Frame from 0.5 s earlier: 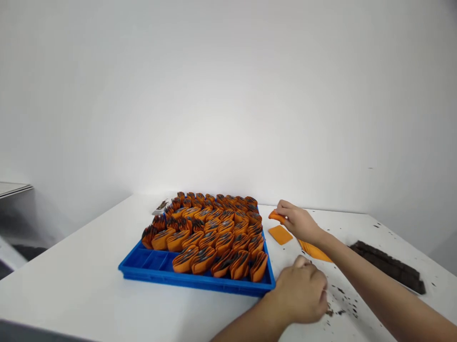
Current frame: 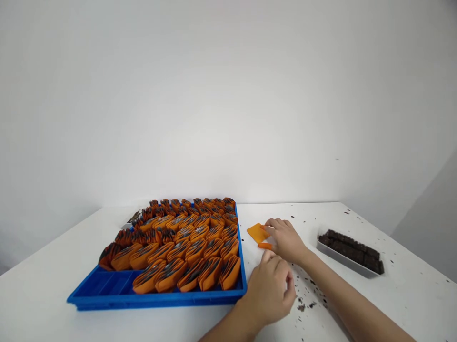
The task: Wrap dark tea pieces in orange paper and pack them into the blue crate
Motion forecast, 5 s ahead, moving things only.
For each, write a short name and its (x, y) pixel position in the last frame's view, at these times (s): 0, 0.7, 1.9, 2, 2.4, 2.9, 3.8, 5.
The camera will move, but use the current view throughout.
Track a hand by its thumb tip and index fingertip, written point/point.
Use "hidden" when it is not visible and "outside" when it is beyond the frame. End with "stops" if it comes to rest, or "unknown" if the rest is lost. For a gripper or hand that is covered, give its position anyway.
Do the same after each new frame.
orange paper wrapper: (265, 243) (276, 251) (284, 259) (286, 261) (287, 263) (278, 260) (287, 267) (271, 255)
dark tea piece: hidden hidden hidden hidden hidden hidden (322, 224) (284, 240)
left hand: (288, 283)/(290, 281) (272, 256)/(269, 239) (282, 255)/(288, 256) (285, 259)/(291, 260) (283, 257)/(283, 262) (282, 257)/(281, 251) (295, 267)/(297, 266) (288, 259)/(274, 240)
right hand: (263, 240)/(262, 232) (277, 245)/(279, 252) (320, 235)/(324, 229) (322, 238)/(326, 231) (325, 244)/(328, 234) (325, 247)/(322, 230) (329, 221)/(332, 220) (295, 235)/(296, 234)

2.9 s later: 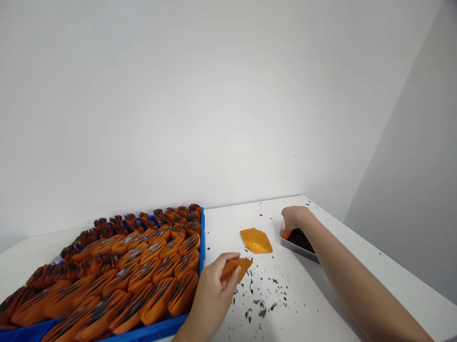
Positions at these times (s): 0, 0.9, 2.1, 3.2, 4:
orange paper wrapper: (236, 269) (243, 277) (225, 267) stops
dark tea piece: hidden (280, 222) (227, 252) (228, 259) (234, 256)
left hand: (239, 265)/(241, 258) (249, 275)/(254, 273) (241, 268)/(230, 249) (241, 271)/(226, 247) (234, 267)/(235, 264)
right hand: (286, 244)/(285, 227) (285, 218)/(287, 217) (236, 244)/(242, 242) (236, 263)/(237, 255) (233, 263)/(235, 252)

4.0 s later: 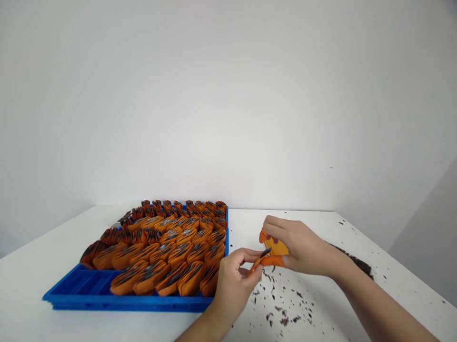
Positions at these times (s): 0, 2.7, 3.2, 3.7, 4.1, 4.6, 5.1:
blue plastic crate: (159, 256) (159, 256) (159, 256) (158, 263) (171, 270) (181, 267) (182, 266)
orange paper wrapper: (258, 262) (116, 267) (104, 289) (129, 305) (125, 313) (137, 300) (142, 298)
right hand: (263, 260)/(265, 251) (126, 254)/(120, 262) (128, 275)/(113, 283) (155, 288)/(142, 300) (143, 290)/(123, 315) (153, 270)/(140, 291) (166, 264)/(148, 289)

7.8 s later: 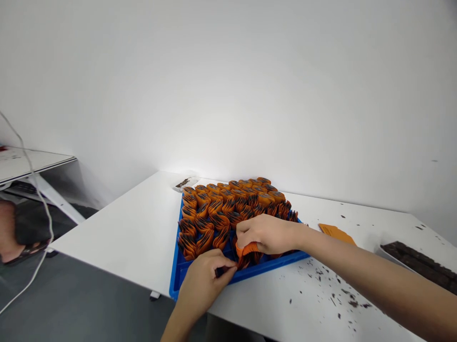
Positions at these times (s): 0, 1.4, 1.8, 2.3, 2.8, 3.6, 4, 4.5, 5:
blue plastic crate: (234, 230) (236, 231) (236, 230) (233, 230) (232, 229) (215, 221) (222, 221) (233, 220) (233, 220)
orange paper wrapper: (338, 235) (338, 235) (338, 235) (338, 235) (338, 235) (338, 235) (337, 237) (357, 245) (356, 250)
left hand: (235, 265)/(240, 270) (236, 277)/(238, 268) (232, 280)/(236, 274) (232, 278)/(237, 273) (231, 276)/(238, 252) (221, 261)/(213, 243) unknown
right hand: (247, 248)/(242, 255) (245, 247)/(241, 253) (248, 240)/(241, 255) (245, 245)/(240, 256) (298, 215)/(295, 218) (372, 243)/(364, 234) (359, 242)/(356, 243) (359, 250)/(372, 245) (375, 256)/(371, 253)

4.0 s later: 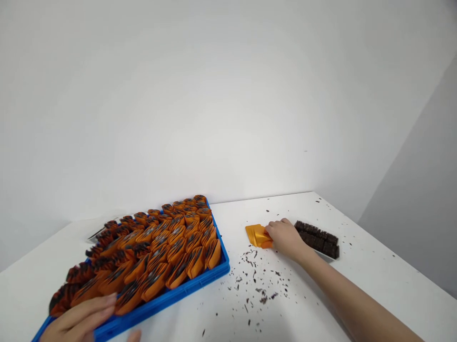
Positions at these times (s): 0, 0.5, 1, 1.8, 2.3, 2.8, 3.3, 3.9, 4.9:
orange paper wrapper: (261, 237) (260, 243) (254, 251) (257, 261) (251, 256) (246, 255) (246, 252) (248, 255) (249, 263)
dark tea piece: hidden hidden hidden hidden hidden hidden (283, 221) (262, 222) (257, 244)
right hand: (272, 237)/(271, 238) (252, 251)/(263, 242) (253, 255)/(259, 251) (285, 227)/(287, 222) (291, 226)/(299, 223) (296, 232)/(295, 227) (291, 214)/(292, 216) (272, 217)/(273, 219) (267, 236)/(276, 237)

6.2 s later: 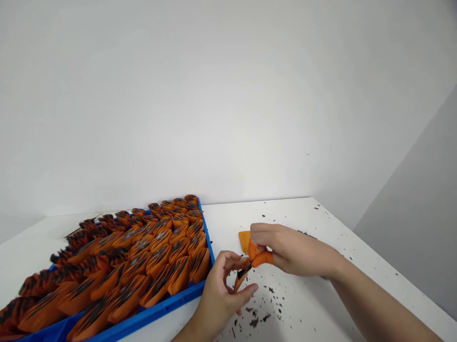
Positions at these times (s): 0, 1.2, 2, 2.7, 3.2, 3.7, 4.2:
orange paper wrapper: (241, 278) (230, 284) outside outside (98, 312) (118, 311) (133, 300)
dark tea piece: (243, 272) (233, 275) (166, 323) outside hidden hidden hidden
left hand: (255, 285)/(240, 262) (240, 281)/(236, 266) unknown
right hand: (260, 256)/(262, 263) (239, 271)/(241, 271) outside outside (123, 280)/(107, 299) (135, 284)/(122, 301) (137, 290)/(135, 293)

